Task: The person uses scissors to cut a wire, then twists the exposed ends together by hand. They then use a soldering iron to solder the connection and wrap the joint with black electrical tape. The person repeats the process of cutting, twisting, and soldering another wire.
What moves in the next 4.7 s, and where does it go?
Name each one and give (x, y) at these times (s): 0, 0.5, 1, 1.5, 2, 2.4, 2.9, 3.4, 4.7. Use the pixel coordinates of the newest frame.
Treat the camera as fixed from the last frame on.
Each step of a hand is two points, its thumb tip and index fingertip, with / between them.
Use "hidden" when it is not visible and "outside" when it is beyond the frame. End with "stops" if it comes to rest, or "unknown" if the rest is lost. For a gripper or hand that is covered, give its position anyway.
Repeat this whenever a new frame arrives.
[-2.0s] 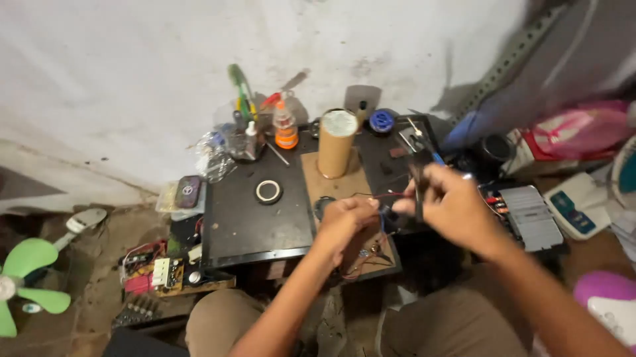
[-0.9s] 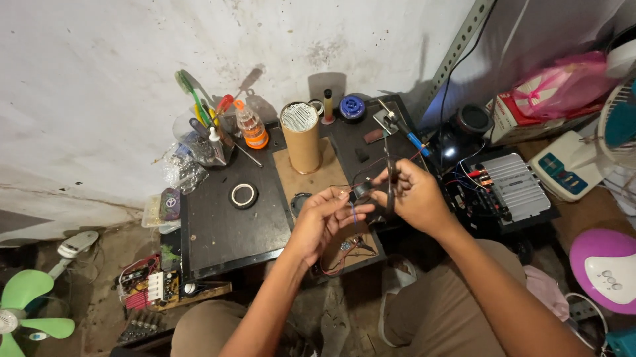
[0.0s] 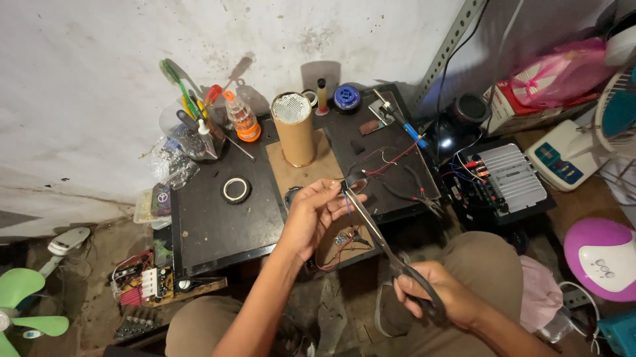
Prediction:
black-handled scissors: (388, 248) (383, 247) (384, 246) (383, 244) (382, 246) (381, 244) (379, 242) (389, 222) (214, 222)
black electrical tape roll: (357, 185) (360, 188) (360, 188) (358, 187) (359, 186) (361, 187) (360, 188) (357, 185) (334, 185)
left hand: (340, 187)/(338, 191) (343, 188)/(341, 194) (342, 187)/(345, 191) (341, 187)/(342, 190) (339, 186)/(342, 191) (342, 188)/(344, 190) (341, 188)/(344, 189) (342, 189)/(341, 191) (336, 177)/(339, 178)
right hand: (398, 279)/(402, 301) (391, 271)/(397, 294) (392, 270)/(408, 288) (391, 267)/(405, 288) (391, 271)/(397, 294) (385, 270)/(396, 291) (386, 268)/(401, 286) (387, 254)/(403, 273) (339, 172)/(333, 163)

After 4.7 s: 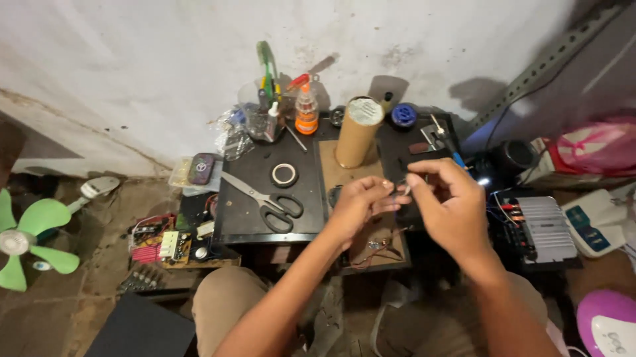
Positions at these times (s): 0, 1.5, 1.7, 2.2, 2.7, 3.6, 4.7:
spliced black and red wire: (394, 185) (402, 191) (403, 191) (407, 190) stops
left hand: (394, 184)/(394, 186) (398, 189)/(399, 191) (400, 188)/(401, 188) (403, 192)/(402, 189) (404, 188)/(404, 193) (403, 186)/(407, 195) (408, 191)/(409, 191)
right hand: (412, 178)/(410, 168) (396, 200)/(393, 198) (399, 201)/(396, 202) (406, 203)/(406, 203) (414, 196)/(413, 191) (410, 196)/(405, 195) (413, 192)/(408, 191)

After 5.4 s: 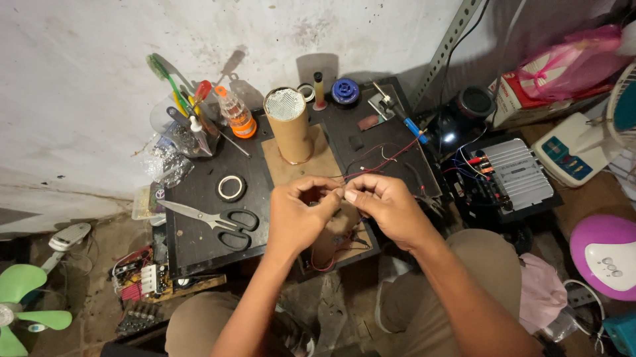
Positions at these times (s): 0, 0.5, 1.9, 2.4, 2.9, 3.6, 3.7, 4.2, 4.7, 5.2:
spliced black and red wire: (344, 183) (331, 191) (342, 179) (340, 183) (338, 181) (335, 181) (336, 181) (340, 180) stops
left hand: (340, 193)/(339, 185) (325, 192)/(330, 192) (337, 188)/(340, 194) (330, 183)/(332, 188) (333, 187)/(334, 193) (334, 185)/(335, 188) (334, 184)/(337, 188) (333, 182)/(334, 188) (337, 179)/(335, 178) (340, 183)/(340, 177)
right hand: (346, 192)/(340, 191) (334, 201)/(334, 196) (346, 188)/(345, 189) (345, 187)/(344, 183) (337, 195)/(332, 196) (336, 190)/(339, 178) (334, 190)/(336, 181) (341, 190)/(340, 188) (349, 183)/(344, 182) (350, 189)/(345, 185)

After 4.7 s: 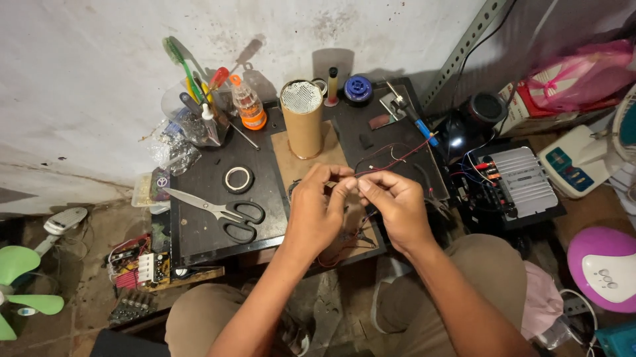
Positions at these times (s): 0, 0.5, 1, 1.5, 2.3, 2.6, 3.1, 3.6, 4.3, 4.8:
short red wire: (331, 262) (331, 262) (331, 262) (331, 262) (331, 262) (370, 207) (376, 207) (366, 197) (358, 228) (355, 234)
left hand: (352, 175)/(350, 175) (354, 180)/(354, 173) (361, 183)/(360, 178) (354, 180)/(360, 176) (350, 179)/(356, 194) (370, 201)/(372, 213) (374, 201)/(376, 212) (371, 200)/(367, 201) (339, 179)/(342, 166) (344, 185)/(335, 146)
right hand: (361, 180)/(356, 179) (362, 187)/(356, 182) (362, 184)/(355, 186) (362, 187)/(357, 192) (355, 199)/(353, 177) (375, 198)/(367, 194) (381, 199)/(373, 198) (376, 190)/(372, 192) (380, 212)/(373, 205) (380, 224)/(377, 220)

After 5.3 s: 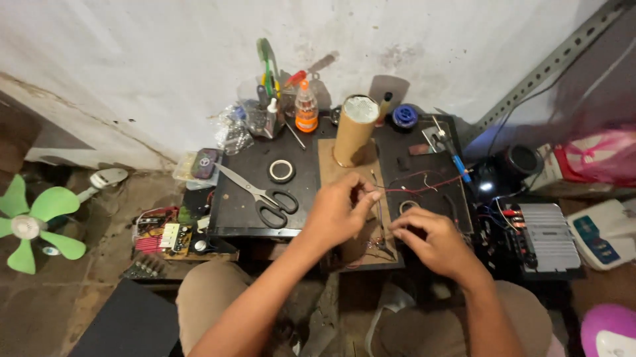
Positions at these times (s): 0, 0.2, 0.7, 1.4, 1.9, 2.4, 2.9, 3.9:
black electrical tape roll: (408, 209) (408, 209) (413, 210) (418, 210) (424, 208) (426, 219) (412, 203) (424, 204)
short red wire: (371, 246) (360, 238) (352, 230) (351, 207) (364, 202) (407, 227) (401, 213) (394, 192)
left hand: (377, 198)/(370, 191) (370, 218)/(366, 213) (363, 209)/(365, 207) (358, 179)/(359, 173) (374, 195)/(373, 188) (413, 232)/(413, 226) (413, 210)/(410, 203) (396, 195)/(393, 189)
right hand: (396, 232)/(391, 231) (399, 218)/(397, 215) (389, 205)/(383, 194) (419, 227)/(417, 216) (437, 212)/(428, 206) (435, 207)/(418, 196) (400, 219)/(408, 204) (413, 214)/(415, 201)

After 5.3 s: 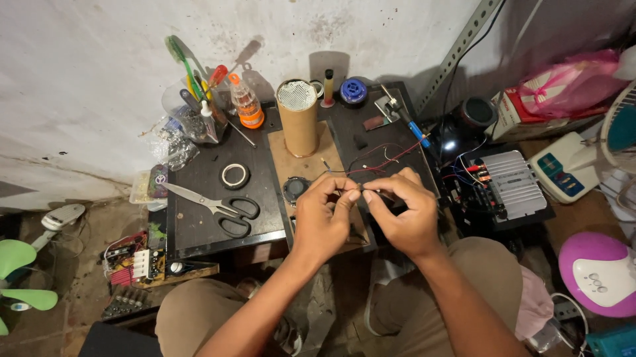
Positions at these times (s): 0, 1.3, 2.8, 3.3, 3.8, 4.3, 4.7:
left hand: (356, 189)/(356, 193) (364, 193)/(357, 183) (357, 191)/(361, 189) (356, 195)/(359, 188) (356, 192)/(362, 188) (353, 190)/(359, 187) (352, 185)/(358, 181)

